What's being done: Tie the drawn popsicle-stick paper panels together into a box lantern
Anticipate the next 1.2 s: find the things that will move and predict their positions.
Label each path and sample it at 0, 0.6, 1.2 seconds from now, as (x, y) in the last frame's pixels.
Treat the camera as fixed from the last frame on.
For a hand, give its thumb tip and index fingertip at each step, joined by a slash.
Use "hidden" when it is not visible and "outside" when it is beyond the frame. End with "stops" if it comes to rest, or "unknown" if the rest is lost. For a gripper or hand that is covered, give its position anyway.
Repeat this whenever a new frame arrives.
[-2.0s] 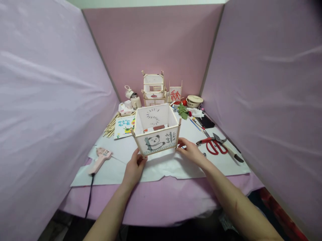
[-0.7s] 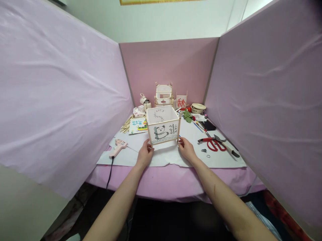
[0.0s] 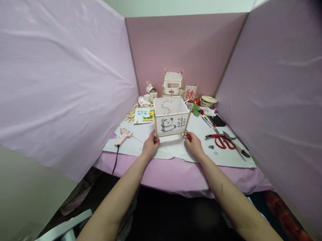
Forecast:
left hand: (158, 139)/(156, 130) (164, 153)/(151, 140) (170, 160)/(161, 144)

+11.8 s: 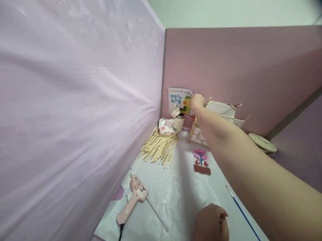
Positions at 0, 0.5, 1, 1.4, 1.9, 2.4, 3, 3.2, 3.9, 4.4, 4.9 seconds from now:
thin blue paintbrush: (243, 214) (243, 214) (243, 214) (243, 214) (238, 203) (249, 171) (259, 141) (262, 132) hidden hidden hidden
left hand: (223, 222)/(227, 217) (227, 228)/(231, 223) (226, 225)/(232, 224) (223, 222)/(231, 222) (226, 221)/(232, 222) (233, 223)/(236, 222) (231, 221)/(234, 224) (229, 219)/(233, 223) (228, 220)/(233, 225) (228, 223)/(233, 225) (230, 226)/(235, 226)

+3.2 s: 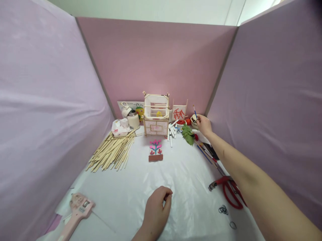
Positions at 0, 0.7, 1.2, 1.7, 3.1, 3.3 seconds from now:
right hand: (198, 120)/(196, 117) (190, 120)/(192, 119) (189, 119)/(191, 118) (171, 153)/(171, 150) (159, 179)/(157, 183) (159, 180)/(156, 184)

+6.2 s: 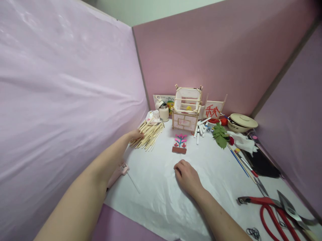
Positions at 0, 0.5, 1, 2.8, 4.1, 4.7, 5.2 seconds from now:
bundle of wooden sticks: hidden hidden hidden (129, 140) (189, 178) (181, 172) (157, 156)
left hand: (144, 138)/(143, 136) (144, 139)/(142, 137) (140, 136)/(139, 136) (133, 147)/(130, 150) (195, 199)/(199, 202) (191, 191)/(192, 185) (166, 170)/(170, 167)
right hand: (178, 169)/(175, 171) (178, 169)/(175, 171) (178, 169)/(175, 171) (178, 170)/(175, 172) (180, 184)/(174, 176) (191, 164)/(190, 168) (166, 132)/(167, 136)

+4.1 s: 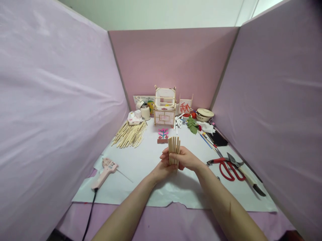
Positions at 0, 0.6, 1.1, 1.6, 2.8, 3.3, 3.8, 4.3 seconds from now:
pink clay flower with brown base: (163, 136) (163, 136) (163, 136) (163, 136) (163, 136) (164, 134) (215, 118) (210, 127)
bundle of wooden sticks: (174, 153) (168, 153) (147, 142) (173, 143) (159, 144) (156, 144) (158, 144) (164, 144)
left hand: (180, 166)/(183, 168) (176, 162)/(177, 161) (157, 150)/(159, 149) (181, 157)/(183, 157) (164, 144)/(163, 144) (161, 144)/(160, 144) (163, 145)/(162, 145) (169, 147)/(168, 147)
right hand: (169, 155)/(163, 154) (174, 143)/(174, 147) (151, 125)/(152, 129) (167, 137)/(165, 135) (172, 136)/(171, 138) (163, 142)/(168, 130) (209, 122)/(215, 119) (185, 130)/(184, 130)

